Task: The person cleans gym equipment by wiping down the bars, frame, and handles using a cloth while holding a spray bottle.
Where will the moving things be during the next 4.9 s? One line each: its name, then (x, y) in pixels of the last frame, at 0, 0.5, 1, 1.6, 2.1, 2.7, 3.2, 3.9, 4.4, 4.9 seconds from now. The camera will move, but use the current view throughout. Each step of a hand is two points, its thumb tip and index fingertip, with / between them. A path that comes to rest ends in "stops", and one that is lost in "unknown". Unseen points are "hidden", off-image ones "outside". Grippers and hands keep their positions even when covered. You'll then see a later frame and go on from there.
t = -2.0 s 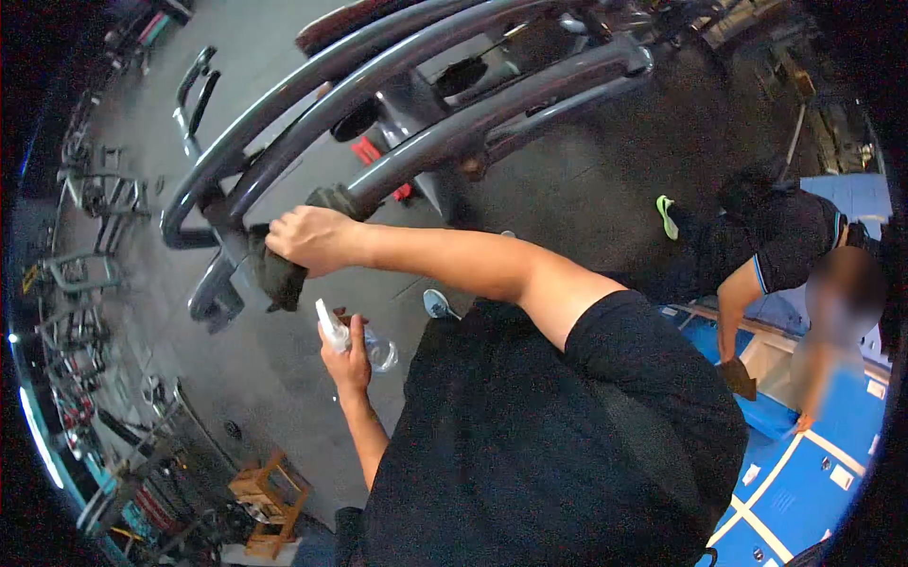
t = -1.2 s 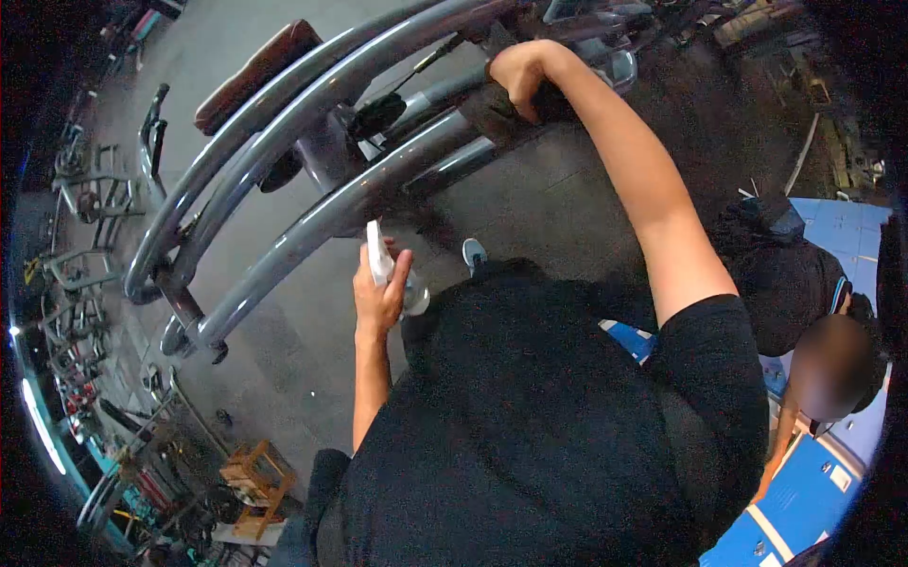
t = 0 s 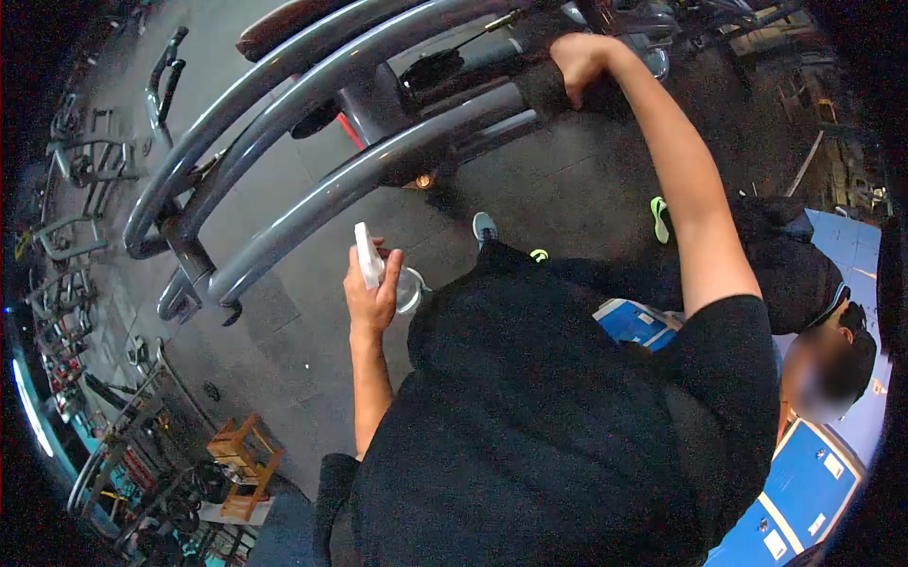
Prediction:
clear spray bottle with white trigger: (389, 275) (387, 276) (380, 286) (396, 269) (375, 285) (472, 223) (497, 184) (439, 198) (413, 199) (414, 203)
dark olive cleaning cloth: (548, 88) (463, 122) (525, 96) (588, 73) (603, 71) (619, 249) (594, 234) (552, 180) (483, 142) (595, 108)
left hand: (394, 253)/(376, 238) (395, 254)/(381, 241) (385, 260)/(371, 246) (407, 249)/(393, 238) (381, 265)/(368, 254) (503, 207)/(485, 182) (529, 165)/(504, 152) (455, 201)/(463, 161) (422, 197)/(429, 153) (409, 206)/(406, 174)
right hand: (586, 104)/(580, 80) (486, 122)/(475, 103) (534, 133)/(524, 78) (560, 91)/(628, 47) (602, 38)/(616, 60) (656, 274)/(649, 246) (629, 244)/(616, 227) (542, 185)/(549, 176) (464, 127)/(505, 150) (578, 86)/(597, 107)

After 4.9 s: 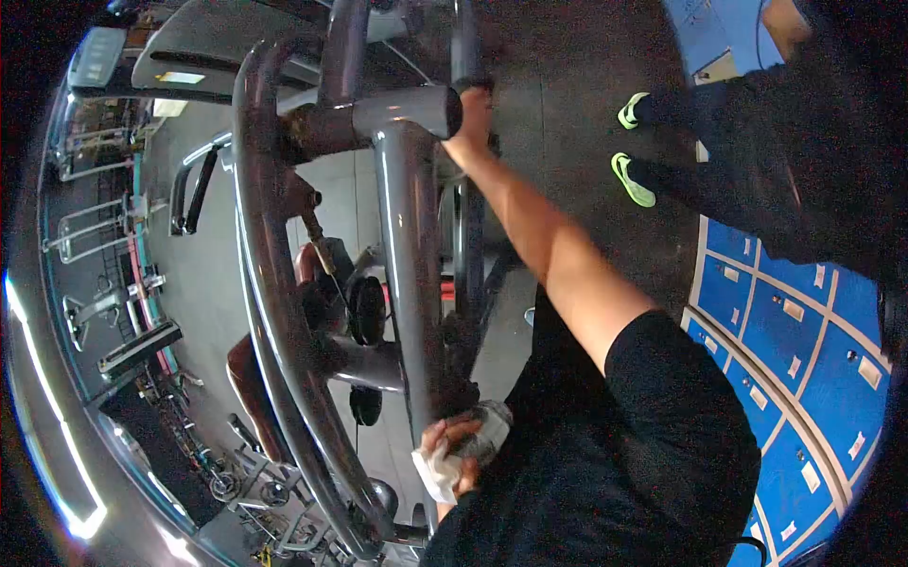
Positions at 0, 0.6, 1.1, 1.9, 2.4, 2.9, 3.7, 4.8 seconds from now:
clear spray bottle with white trigger: (470, 442) (467, 443) (466, 447) (484, 389) (470, 380) (468, 379) (499, 411) (472, 376)
dark olive cleaning cloth: (477, 96) (475, 109) (472, 203) (459, 10) (456, 55) (470, 215) (467, 21) (477, 190)
left hand: (467, 458)/(445, 424) (481, 458)/(442, 415) (468, 452)/(436, 413) (498, 401)/(467, 368) (485, 392)/(454, 350) (484, 369)/(453, 332) (504, 413)/(482, 390) (489, 365)/(446, 325)
right hand: (441, 107)/(477, 91) (439, 148)/(483, 110) (449, 233)/(482, 211) (450, 14)/(461, 8) (447, 75)/(476, 53) (446, 242)/(482, 216) (449, 43)/(469, 33) (443, 225)/(484, 188)

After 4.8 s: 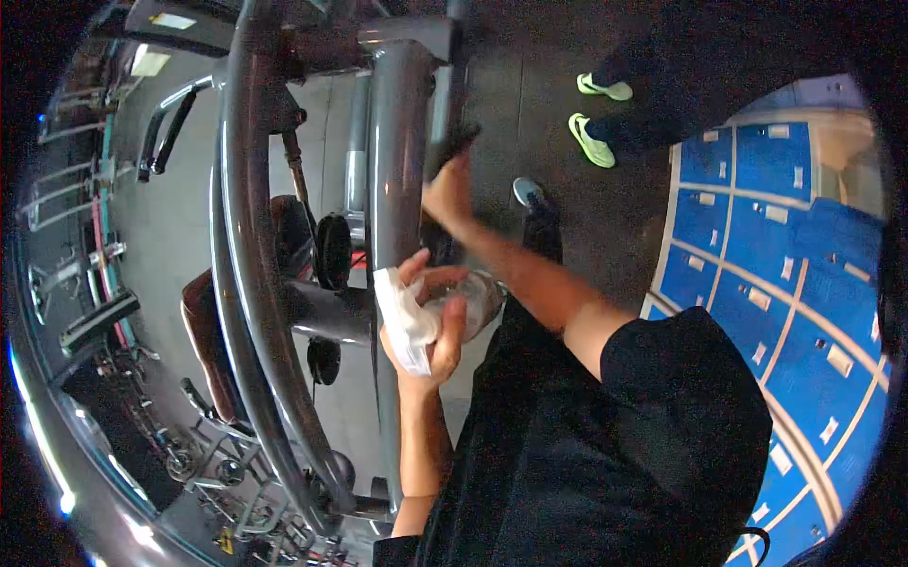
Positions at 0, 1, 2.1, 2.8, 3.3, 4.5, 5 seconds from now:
clear spray bottle with white trigger: (447, 310) (442, 314) (450, 308) (454, 319) (459, 445) (468, 543) (444, 552)
dark olive cleaning cloth: (453, 147) (446, 169) outside (466, 63) (459, 199) (472, 520) (456, 552)
left hand: (465, 298)/(421, 254) (450, 308)/(412, 258) (473, 337)/(421, 283) (478, 303)/(439, 263) (475, 438)/(444, 423) (462, 539)/(439, 535) (441, 551)/(420, 544)
right hand: (416, 179)/(460, 146) (412, 196)/(461, 164) outside (427, 82)/(471, 63) (433, 218)/(439, 215) (472, 530)/(451, 510) (448, 565)/(434, 550)

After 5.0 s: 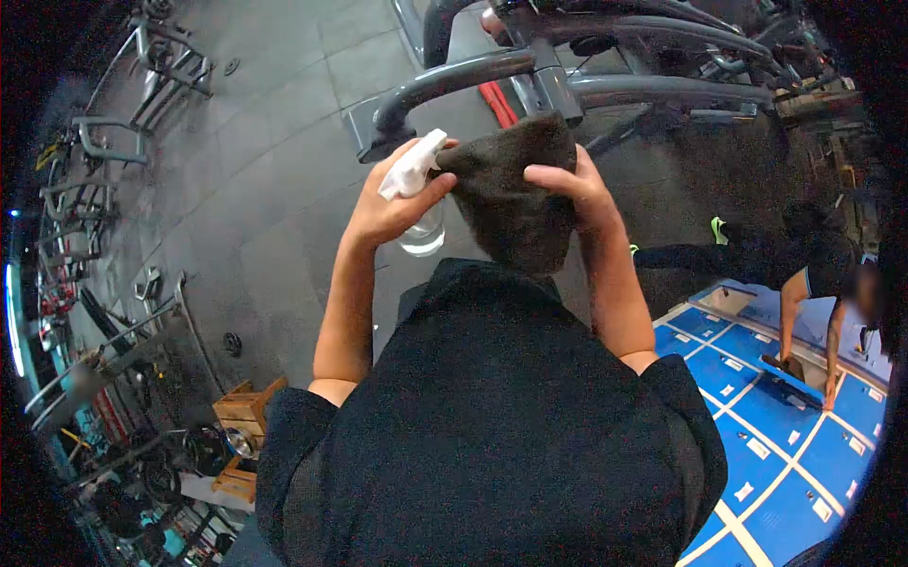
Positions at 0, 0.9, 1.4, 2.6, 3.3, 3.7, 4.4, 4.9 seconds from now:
clear spray bottle with white trigger: (418, 206) (411, 163) (292, 210) (406, 239) (423, 226) (422, 193) (461, 155) (423, 195)
dark olive cleaning cloth: (514, 191) (494, 139) (371, 185) (456, 170) (486, 215) (515, 194) (689, 88) (487, 67)
left hand: (451, 184)/(445, 144) (416, 127)/(394, 121) (320, 188)/(312, 175) (394, 206)/(394, 185) (461, 212)/(462, 176) (457, 158)/(453, 147) (474, 107)/(466, 117) (424, 156)/(417, 164)
right hand: (529, 169)/(517, 145) (539, 173)/(555, 144) (442, 177)/(445, 140) (493, 172)/(490, 130) (522, 204)/(488, 161) (563, 227)/(564, 192) (732, 102)/(727, 94) (511, 84)/(466, 47)

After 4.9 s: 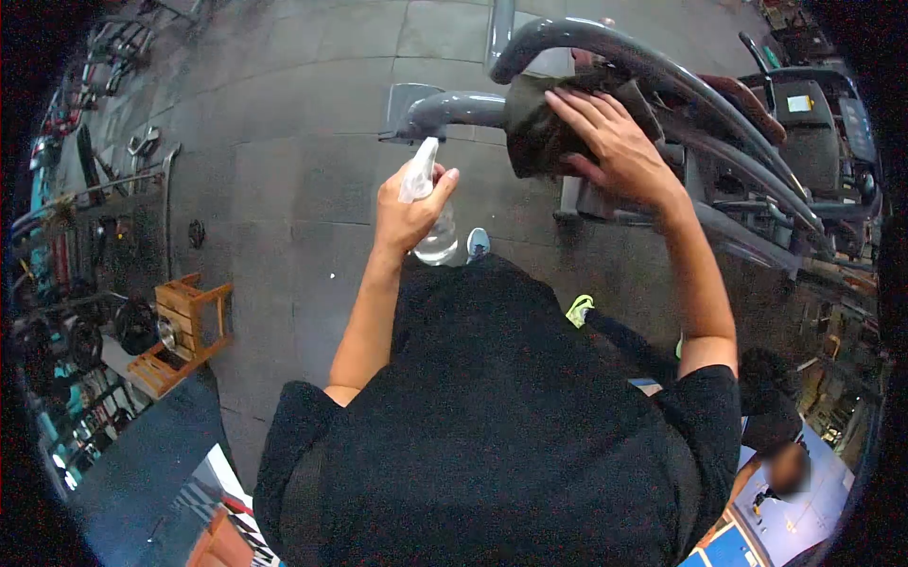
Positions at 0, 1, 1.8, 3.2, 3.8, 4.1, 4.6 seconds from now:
clear spray bottle with white trigger: (431, 213) (313, 260) (342, 242) stops
dark olive cleaning cloth: (560, 125) (502, 98) (511, 100) (488, 109) (558, 136) (478, 118) (549, 150)
left hand: (451, 176)/(441, 178) (315, 225)/(315, 225) (358, 209)/(354, 206) stops
right hand: (573, 153)/(552, 95) (456, 117)/(438, 92) (443, 106)/(448, 99) (428, 134)/(433, 125) (509, 129)/(506, 112) (412, 149)/(417, 139) (548, 161)/(550, 133)

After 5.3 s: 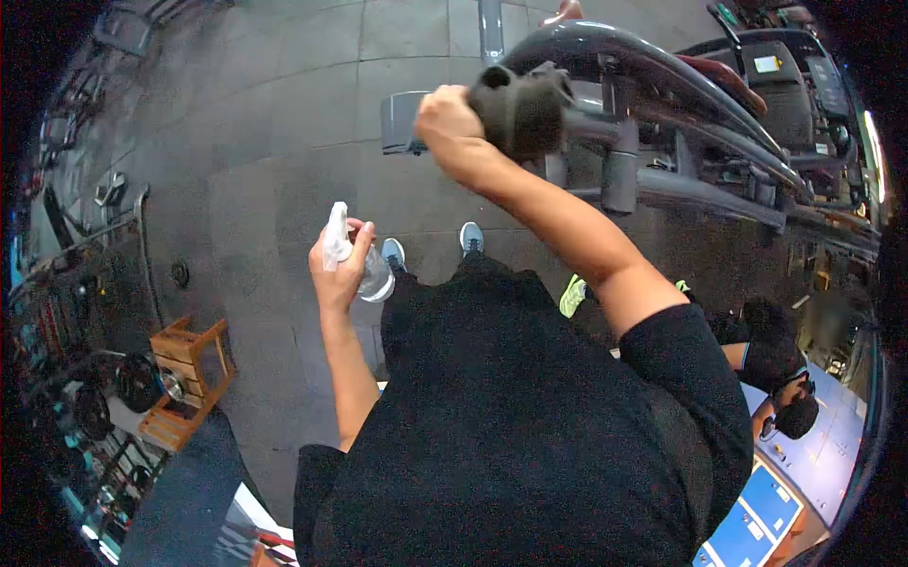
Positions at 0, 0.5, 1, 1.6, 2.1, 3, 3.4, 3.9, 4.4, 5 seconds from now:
clear spray bottle with white trigger: (360, 264) (356, 265) (352, 263) (351, 263) (354, 265) (349, 265) (348, 263) (343, 271) (361, 268) (681, 177)
dark olive cleaning cloth: (514, 111) (573, 111) (584, 118) (583, 114) (572, 119) (548, 123) (549, 126) (526, 109) (511, 185) (720, 300)
left hand: (369, 227)/(364, 226) (366, 230)/(360, 230) (364, 227)/(358, 224) (362, 228)/(357, 226) (367, 227)/(360, 223) (363, 225)/(355, 217) (362, 227)/(356, 226) (357, 238)/(351, 233) (390, 229)/(384, 222) (737, 166)/(720, 140)
right hand: (436, 127)/(440, 114) (548, 107)/(545, 74) (569, 124)/(564, 104) (560, 117)/(559, 100) (558, 135)/(560, 110) (535, 127)/(535, 109) (495, 106)/(506, 100) (472, 104)/(479, 101) (493, 203)/(496, 159) (751, 342)/(754, 320)

